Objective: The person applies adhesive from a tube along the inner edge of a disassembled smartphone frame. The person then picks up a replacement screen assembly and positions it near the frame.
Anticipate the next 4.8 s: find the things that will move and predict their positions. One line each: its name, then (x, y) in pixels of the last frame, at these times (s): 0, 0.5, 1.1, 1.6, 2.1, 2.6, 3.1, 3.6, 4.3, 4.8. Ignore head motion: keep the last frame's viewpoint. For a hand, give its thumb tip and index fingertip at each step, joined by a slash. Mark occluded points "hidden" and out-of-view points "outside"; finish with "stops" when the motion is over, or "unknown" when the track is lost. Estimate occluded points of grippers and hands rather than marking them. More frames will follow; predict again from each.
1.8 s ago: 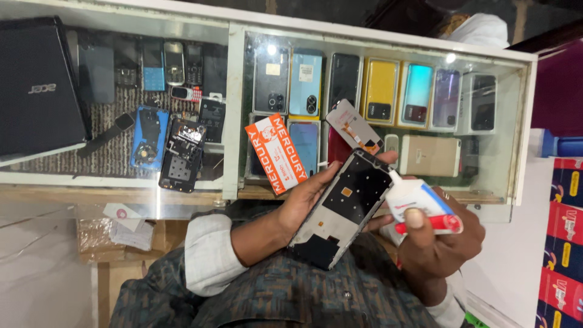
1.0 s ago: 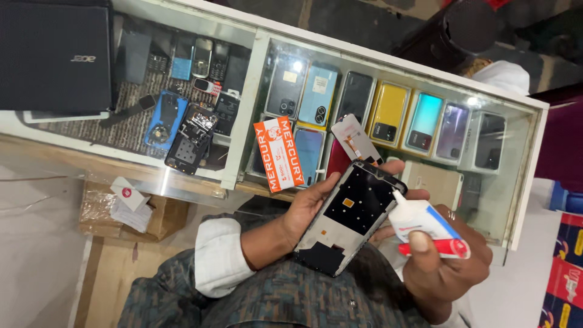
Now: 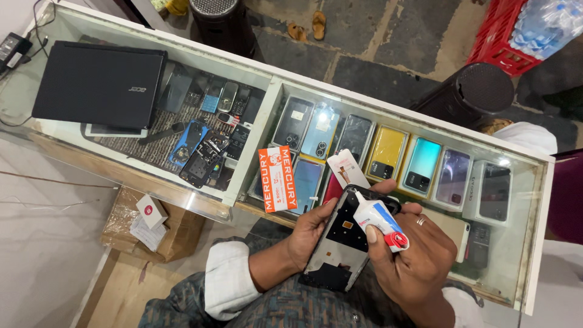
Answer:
white, blue and red adhesive tube: (379, 222) (379, 220) (379, 227) (382, 232) (380, 234) (381, 237) (382, 238) (386, 242) (389, 242) (390, 243)
left hand: (336, 196)/(387, 189) (335, 194)/(386, 189) (335, 199)/(391, 193) (333, 200)/(392, 192) (335, 202)/(395, 195) stops
right hand: (370, 225)/(377, 219) (370, 222)/(377, 219) (368, 228)/(376, 225) (370, 232)/(378, 229) (370, 232)/(378, 238) (371, 236)/(379, 236) (373, 235)/(381, 244) (374, 238)/(383, 248) (380, 239)/(387, 247) (381, 237)/(389, 247)

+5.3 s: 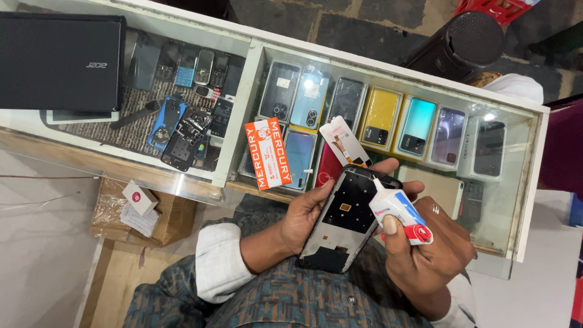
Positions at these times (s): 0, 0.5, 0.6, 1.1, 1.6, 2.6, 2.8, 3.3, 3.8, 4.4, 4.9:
white, blue and red adhesive tube: (400, 213) (401, 214) (402, 214) (404, 215) (406, 215) (398, 217) (395, 217) (394, 213) (393, 214) (396, 215) (413, 213)
right hand: (390, 207)/(395, 218) (391, 209)/(393, 225) (391, 209)/(395, 223) (394, 210)/(400, 219) (394, 213)/(399, 226) (388, 215)/(391, 228) (384, 215)/(390, 226) (384, 211)/(390, 220) (381, 213)/(385, 224) (387, 213)/(391, 219) (405, 212)/(404, 215)

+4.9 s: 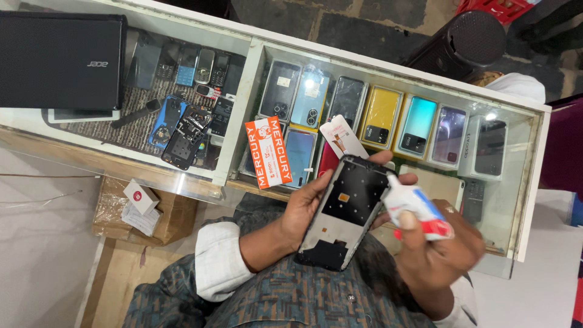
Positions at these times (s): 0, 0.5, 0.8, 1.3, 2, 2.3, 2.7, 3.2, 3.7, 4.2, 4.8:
black and silver smartphone frame: (343, 212) (326, 193) (265, 170) (255, 155) (262, 154) (258, 148) stops
white, blue and red adhesive tube: (416, 210) (569, 271) (530, 280) (433, 251) (334, 188) (308, 182) (262, 165) (248, 182) (280, 202) (337, 218) (376, 218)
small white tube cap: (309, 169) (309, 169) (309, 169) (309, 169) (309, 169) (309, 169) (309, 169) (329, 159) (362, 141) (400, 193) (425, 204)
left hand: (334, 168)/(389, 155) (305, 147)/(347, 131) (238, 144)/(267, 126) (223, 131)/(248, 122) (242, 134)/(244, 128) (286, 182)/(290, 155) (269, 169)/(272, 156) (256, 181)/(264, 170) (297, 207)/(300, 192) (356, 234)/(354, 211) (397, 236)/(393, 214)
right hand: (408, 210)/(407, 213) outside/(564, 275) (523, 292)/(505, 260) (417, 259)/(413, 225) (320, 200)/(326, 187) (300, 198)/(301, 186) (298, 183)/(302, 165) (302, 164)/(302, 155) (366, 143)/(371, 130) (410, 194)/(408, 184) (439, 205)/(434, 197)

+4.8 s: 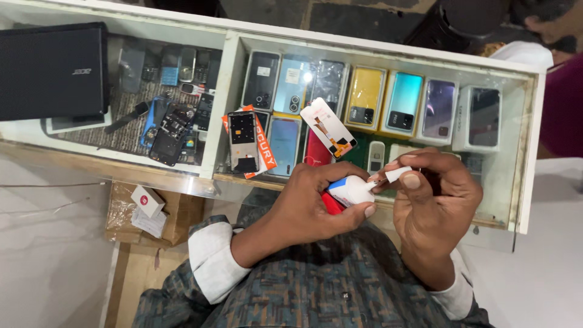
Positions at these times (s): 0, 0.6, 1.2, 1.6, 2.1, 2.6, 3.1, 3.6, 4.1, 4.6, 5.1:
white, blue and red adhesive tube: (349, 193) (352, 228) (362, 240) (365, 243) (363, 262) (368, 247) (365, 230) (342, 212) (330, 207) (357, 194) (401, 175)
small white tube cap: (398, 174) (398, 209) (409, 224) (414, 229) (411, 233) (401, 237) (388, 223) (360, 201) (348, 194) (373, 177) (403, 159)
left hand: (370, 210)/(367, 188) (368, 241)/(367, 219) (374, 251)/(375, 231) (378, 257)/(376, 239) (379, 260)/(377, 259) (380, 255)/(377, 229) (375, 240)/(366, 216) (356, 223)/(355, 174) (327, 219)/(325, 148) (298, 186)/(289, 143) (195, 210)/(209, 214)
right hand: (411, 172)/(407, 166) (410, 206)/(405, 200) (420, 219)/(417, 209) (423, 223)/(423, 210) (419, 225)/(418, 213) (402, 228)/(409, 219) (382, 214)/(387, 215) (356, 194)/(358, 200) (324, 211)/(325, 188) (351, 187)/(355, 170) (398, 166)/(420, 155)

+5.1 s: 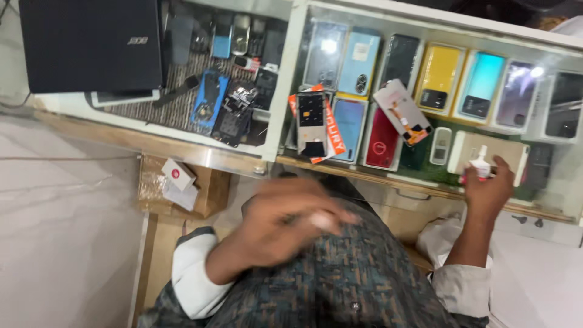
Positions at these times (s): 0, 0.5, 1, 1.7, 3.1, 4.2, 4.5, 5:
replacement screen with orange flex cable: (403, 112) (403, 112) (403, 110) (418, 103) (358, 182) (359, 189) (356, 182) (358, 169)
left hand: (329, 220)/(339, 222) outside (263, 163)/(270, 152) (292, 164)/(296, 149) (341, 137)/(401, 171) (345, 135)/(410, 180) (334, 122)/(409, 175) (330, 108)/(402, 128)
right hand: (468, 158)/(497, 147) (391, 144)/(409, 128) (393, 133)/(418, 113) (406, 117)/(448, 90) (389, 143)/(389, 124) (402, 143)/(411, 142) (446, 146)/(458, 141) (440, 184)/(444, 179)

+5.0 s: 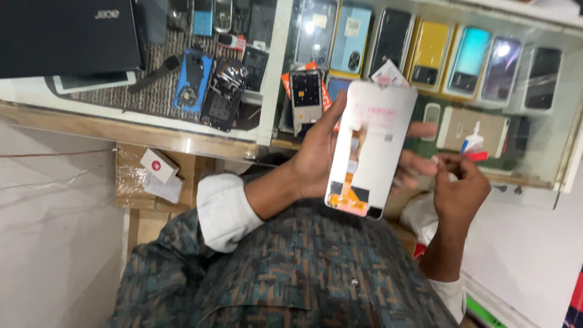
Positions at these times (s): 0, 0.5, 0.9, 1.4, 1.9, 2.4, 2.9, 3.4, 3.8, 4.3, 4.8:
black and silver smartphone frame: (307, 100) (307, 100) (307, 100) (307, 100) (307, 104) (312, 104) (312, 99) (314, 94) (332, 93) (337, 123) (329, 129)
replacement screen with orange flex cable: (370, 149) (362, 133) (359, 140) (405, 106) (365, 105) (364, 98) (367, 99) (418, 113) (477, 134) (520, 175) (512, 172)
left hand: (340, 86)/(415, 105) (325, 92)/(397, 102) (325, 108)/(368, 106) (273, 86)/(283, 86) (298, 84)/(300, 84) (305, 82)/(310, 89) (301, 70)/(312, 75) (273, 64)/(315, 67) (263, 57)/(345, 60) (256, 65)/(358, 59) (261, 70)/(346, 55)
right hand: (436, 161)/(439, 156) (408, 163)/(369, 148) (401, 141)/(345, 136) (429, 117)/(391, 103) (385, 96)/(349, 75) (387, 84)/(346, 65) (392, 88)/(355, 67) (450, 118)/(410, 86) (514, 159)/(457, 109) (569, 220)/(499, 143) (570, 214)/(494, 140)

